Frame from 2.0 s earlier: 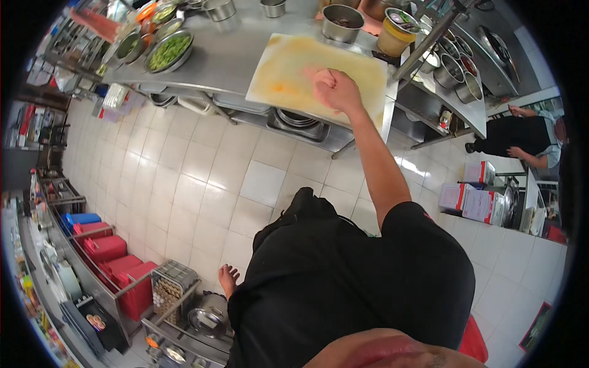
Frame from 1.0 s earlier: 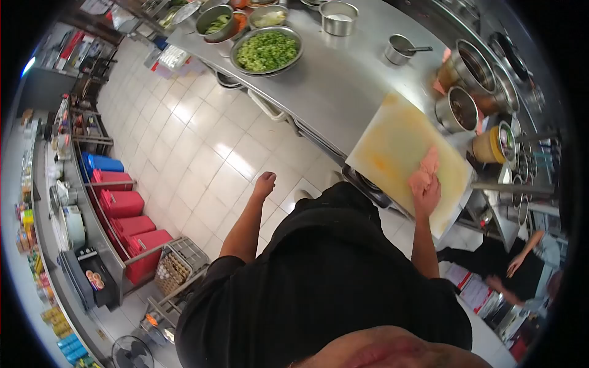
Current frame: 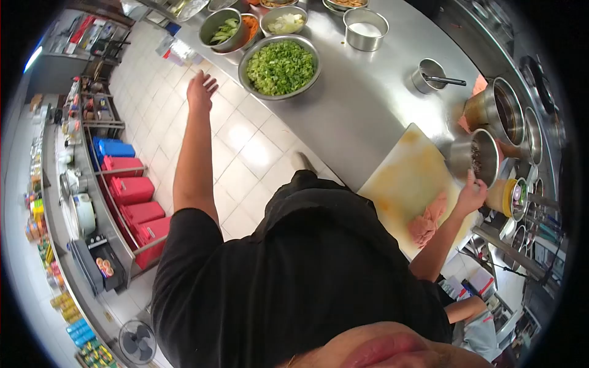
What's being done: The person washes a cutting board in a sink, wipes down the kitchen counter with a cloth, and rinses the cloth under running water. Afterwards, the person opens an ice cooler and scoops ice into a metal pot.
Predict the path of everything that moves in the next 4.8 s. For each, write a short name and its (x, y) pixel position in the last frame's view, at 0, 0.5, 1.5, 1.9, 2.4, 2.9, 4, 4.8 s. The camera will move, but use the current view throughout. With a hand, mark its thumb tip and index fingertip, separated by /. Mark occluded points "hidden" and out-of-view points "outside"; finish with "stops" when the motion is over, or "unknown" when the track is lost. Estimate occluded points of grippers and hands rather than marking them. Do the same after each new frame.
steel pot of dark food: (475, 157) (367, 113) (340, 107) stops
steel bowl of green vegetable wedges: (223, 30) (224, 31) (340, 91) stops
steel bowl of onions and green chilies: (519, 199) (519, 199) (519, 199) (518, 200) (448, 108) (283, 9) (315, 11) (347, 76)
steel bowl of pale vegetable slices: (283, 22) (283, 22) (283, 22) (283, 22) (283, 22) (283, 22) (304, 19) hidden
left hand: (201, 72)/(203, 74) (209, 40)/(208, 42) (312, 77)/(309, 74) (281, 113)/(281, 108) (254, 133)/(254, 131) (242, 174)/(242, 173) (218, 131)/(221, 131) (199, 55)/(199, 54)
right hand: (471, 172)/(477, 183) (360, 138)/(371, 133) (495, 208)/(502, 217) (509, 200)/(512, 209) (439, 130)/(448, 131) (290, 22)/(300, 17) (330, 15)/(332, 17) (370, 78)/(377, 82)

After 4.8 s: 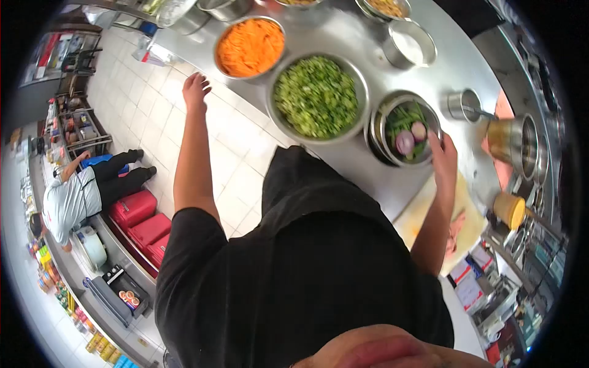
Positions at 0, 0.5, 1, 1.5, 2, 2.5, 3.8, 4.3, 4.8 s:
pink cloth: (450, 240) (450, 240) (450, 240) (450, 240) (451, 238) (450, 243) (450, 243) (442, 240) (430, 231)
dark eggplant piece: hidden (251, 21) (276, 22) (323, 30) (409, 135) (406, 141) stops
black-handled chef's knife: (481, 206) (481, 206) (481, 206) (481, 206) (481, 206) (481, 206) (427, 192) (413, 192) (427, 210)
left hand: (200, 75)/(199, 73) (239, 29)/(243, 18) (242, 19)/(243, 19) (318, 40)/(318, 31) (411, 148)/(419, 139) (398, 136)/(406, 129) (421, 239)/(422, 233) (404, 236)/(405, 229) (411, 248)/(413, 245)
right hand: (432, 135)/(433, 133) (435, 178)/(443, 179) (418, 202)/(427, 203) (439, 226)/(445, 229) (457, 254)/(457, 253) (474, 257)/(478, 251) (427, 234)/(424, 231) (442, 248)/(443, 243) (432, 239)/(431, 235)

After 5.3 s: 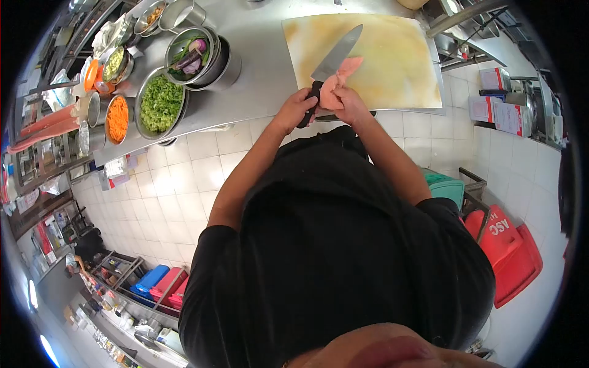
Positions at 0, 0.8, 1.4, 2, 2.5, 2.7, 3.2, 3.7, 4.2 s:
pink cloth: (335, 86) (337, 70) (361, 55) stops
black-handled chef's knife: (329, 67) (334, 78) (297, 86) (403, 121) (366, 140) (360, 126) hidden hidden hidden
left hand: (316, 97)/(318, 99) (317, 104)/(324, 104) (284, 129)/(287, 120) (320, 150)/(323, 129) (280, 89)/(277, 74) (285, 87)/(281, 72) (280, 84)/(275, 70) stops
right hand: (331, 87)/(329, 77) (340, 53)/(334, 54) (378, 42)/(389, 48) (382, 153)/(379, 156) (367, 162)/(367, 151) (364, 119)/(357, 113) (361, 88)/(352, 87) (363, 88)/(355, 86) (356, 92)/(348, 91)

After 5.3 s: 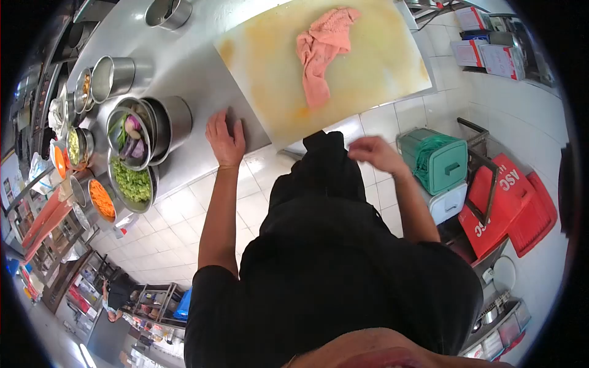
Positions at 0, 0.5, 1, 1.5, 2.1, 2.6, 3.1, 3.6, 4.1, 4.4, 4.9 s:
pink cloth: (323, 51) (357, 37) (399, 51) (398, 135) (401, 252) (411, 286) (426, 292) (447, 286) (461, 280) (465, 281) (472, 267)
stained rectangular cutting board: (322, 63) (321, 61) (308, 68) (309, 109) (379, 202) (420, 249) (442, 254) (465, 254) (475, 250) (479, 251) (487, 242)
left hand: (239, 122)/(226, 110) (260, 112)/(241, 105) (246, 102)/(255, 98) (232, 153)/(245, 140) (362, 241)/(364, 227) (433, 277)/(432, 268) (464, 266)/(463, 261) (483, 275)/(481, 270) (492, 281)/(491, 274) (494, 280)/(492, 275) (504, 264)/(503, 262)
right hand: (352, 154)/(350, 151) (373, 33)/(376, 26) (406, 64)/(417, 56) (403, 162)/(409, 158) (398, 270)/(399, 269) (408, 297)/(409, 298) (426, 301)/(424, 301) (447, 294)/(445, 294) (460, 286)/(458, 285) (465, 285)/(464, 284) (472, 272)/(472, 271)

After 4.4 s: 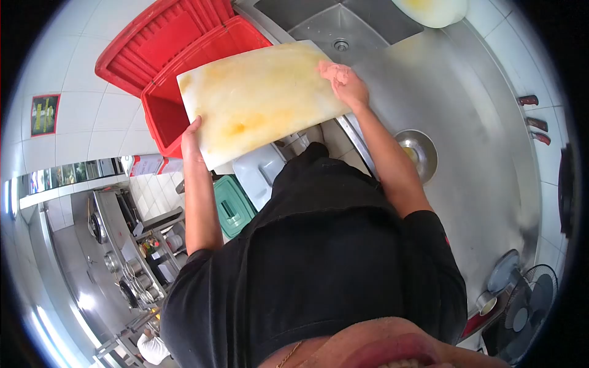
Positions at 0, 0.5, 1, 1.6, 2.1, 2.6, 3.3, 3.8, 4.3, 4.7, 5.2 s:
pink cloth: (335, 75) (323, 44) (420, 72) stops
stained rectangular cutting board: (262, 99) (251, 47) (273, 12) outside (307, 2) (303, 9) (308, 10) (312, 8) (315, 6) (317, 9) (316, 11)
white and green scrub brush: hidden hidden hidden hidden hidden hidden hidden hidden hidden (345, 5) (353, 18)
left hand: (201, 117)/(210, 114) (203, 51)/(210, 51) (248, 14)/(251, 14) (291, 2)/(295, 3) (296, 7)/(299, 7) (299, 12)/(300, 13) (303, 15)/(305, 15) unknown
right hand: (334, 79)/(342, 73) (324, 42)/(325, 41) (403, 29)/(417, 24) outside outside outside outside unknown

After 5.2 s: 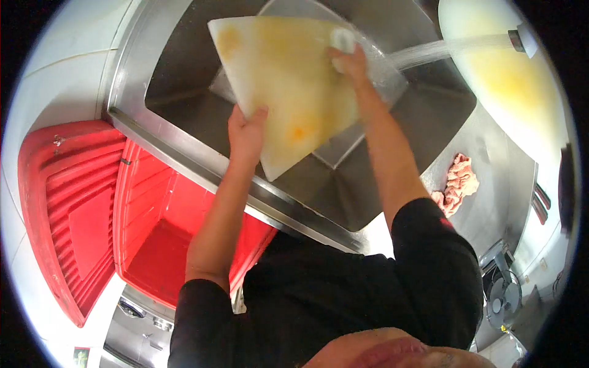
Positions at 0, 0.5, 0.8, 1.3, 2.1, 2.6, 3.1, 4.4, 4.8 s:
stained rectangular cutting board: (290, 85) (266, 82) (262, 81) (264, 79) (266, 82) (277, 87) (272, 87) (273, 83) (265, 86)
white and green scrub brush: (342, 44) (282, 73) (331, 60) (276, 60) (326, 52) (323, 44) (272, 33) (298, 14) (268, 21)
left hand: (265, 107)/(261, 95) (246, 103)/(241, 93) (239, 98)/(238, 92) (243, 101)/(238, 95) (252, 100)/(247, 89) (262, 113)/(263, 99) (259, 112)/(260, 99) (253, 105)/(249, 92) (252, 107)/(249, 93)
right hand: (324, 52)/(340, 47) (290, 80)/(307, 69) (315, 72)/(329, 64) (291, 64)/(303, 50) (317, 66)/(330, 55) (317, 58)/(323, 52) (292, 40)/(304, 26) (292, 16)/(305, 13) (272, 29)/(284, 15)

